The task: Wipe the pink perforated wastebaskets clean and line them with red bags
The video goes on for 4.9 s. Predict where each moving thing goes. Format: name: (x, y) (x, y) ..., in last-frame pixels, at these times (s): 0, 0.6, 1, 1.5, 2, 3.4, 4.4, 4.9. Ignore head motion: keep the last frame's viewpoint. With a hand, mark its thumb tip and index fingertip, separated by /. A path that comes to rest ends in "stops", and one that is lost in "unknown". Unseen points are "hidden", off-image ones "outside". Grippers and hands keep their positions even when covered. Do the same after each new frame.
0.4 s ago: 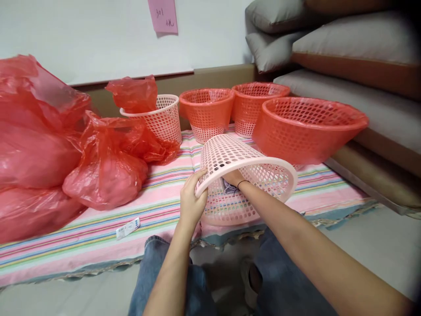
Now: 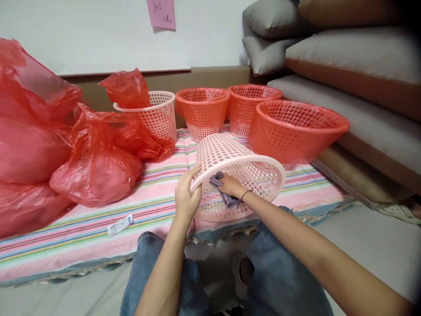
pink perforated wastebasket: (234, 176) (230, 179) (226, 180) (230, 178) (224, 179) (225, 178) (227, 179) (229, 178)
gray and purple cleaning cloth: (222, 186) (236, 225) (230, 204) (216, 182) (214, 183) (223, 185) (226, 191) (224, 182)
left hand: (198, 183)/(202, 170) (196, 184)/(194, 172) (187, 192)/(191, 179) (191, 196)/(194, 183) (187, 183)/(195, 169) (196, 186)/(202, 171) (196, 181)/(197, 171) (201, 183)/(206, 173)
right hand: (218, 187)/(216, 184) (235, 226)/(232, 228) (226, 205)/(224, 205) (208, 168)/(205, 161) (206, 180)/(204, 174) (215, 182)/(216, 175) (221, 192)/(214, 186) (209, 174)/(211, 168)

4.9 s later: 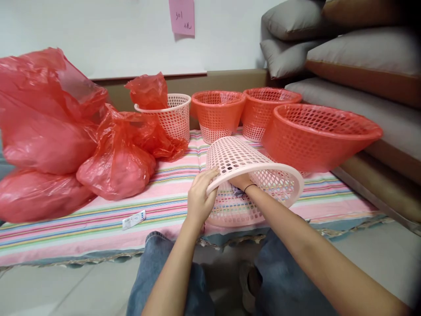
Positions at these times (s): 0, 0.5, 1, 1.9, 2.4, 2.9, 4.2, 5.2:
gray and purple cleaning cloth: (236, 185) (248, 222) (240, 188) (229, 182) (232, 189) hidden (235, 190) (240, 191)
left hand: (216, 183)/(222, 173) (212, 183)/(218, 173) (209, 181)/(208, 173) (210, 187)/(210, 168) (209, 185)/(208, 169) (209, 187)/(209, 170) (231, 181)/(226, 175) (228, 176)/(225, 182)
right hand: (221, 176)/(223, 170) (241, 219)/(246, 222) (235, 186)/(230, 184) (219, 169)/(217, 168) (226, 189)/(225, 188) unknown

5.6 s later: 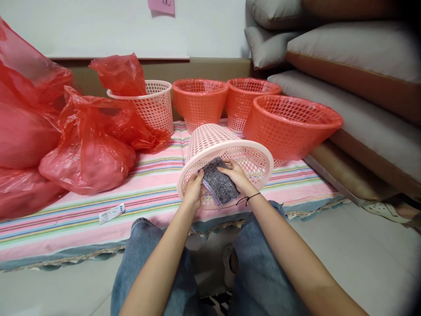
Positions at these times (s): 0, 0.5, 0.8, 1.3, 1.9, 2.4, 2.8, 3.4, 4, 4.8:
gray and purple cleaning cloth: (218, 181) (219, 183) (219, 179) (216, 176) (216, 178) (220, 175) (208, 179) (207, 180) (208, 175) (207, 174)
right hand: (217, 168)/(221, 162) (215, 167)/(213, 167) (219, 163)/(219, 161) (215, 176)/(211, 163) (212, 180)/(208, 168) (218, 170)/(216, 160) (204, 178)/(202, 170) (208, 200)/(200, 179) (207, 183)/(201, 174) (210, 189)/(205, 172)

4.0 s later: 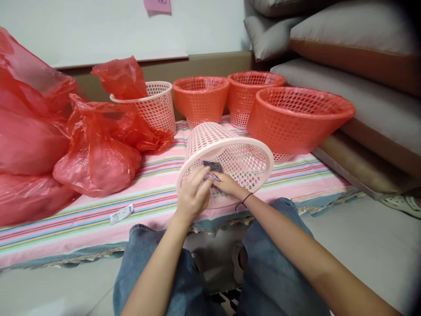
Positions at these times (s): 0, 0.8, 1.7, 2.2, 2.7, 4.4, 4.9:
pink perforated wastebasket: (222, 162) (222, 162) (221, 163) (233, 164) stops
gray and purple cleaning cloth: (212, 173) (211, 172) (210, 175) hidden hidden (213, 166) (223, 210)
left hand: (205, 184)/(214, 176) (213, 186)/(216, 174) (195, 166)/(189, 146) (202, 172)/(200, 158) (204, 173)/(201, 158) (199, 165)/(198, 156) (200, 168)/(199, 159)

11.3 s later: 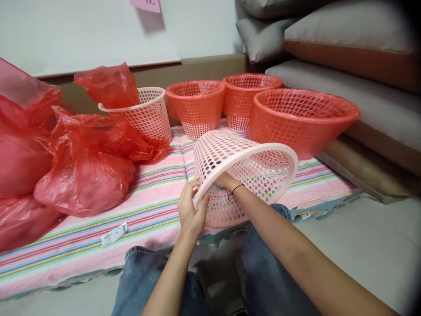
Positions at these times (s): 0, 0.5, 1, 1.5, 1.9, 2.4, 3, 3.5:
pink perforated wastebasket: (238, 176) (237, 180) (232, 190) (231, 271) (249, 297) (244, 272) (238, 250) (233, 234)
gray and purple cleaning cloth: (220, 190) (217, 187) (274, 275) outside (298, 307) (284, 267) (217, 205) (201, 213)
left hand: (207, 191)/(203, 185) (199, 187)/(197, 182) (177, 200)/(179, 191) outside/(143, 279) outside/(144, 297) unknown

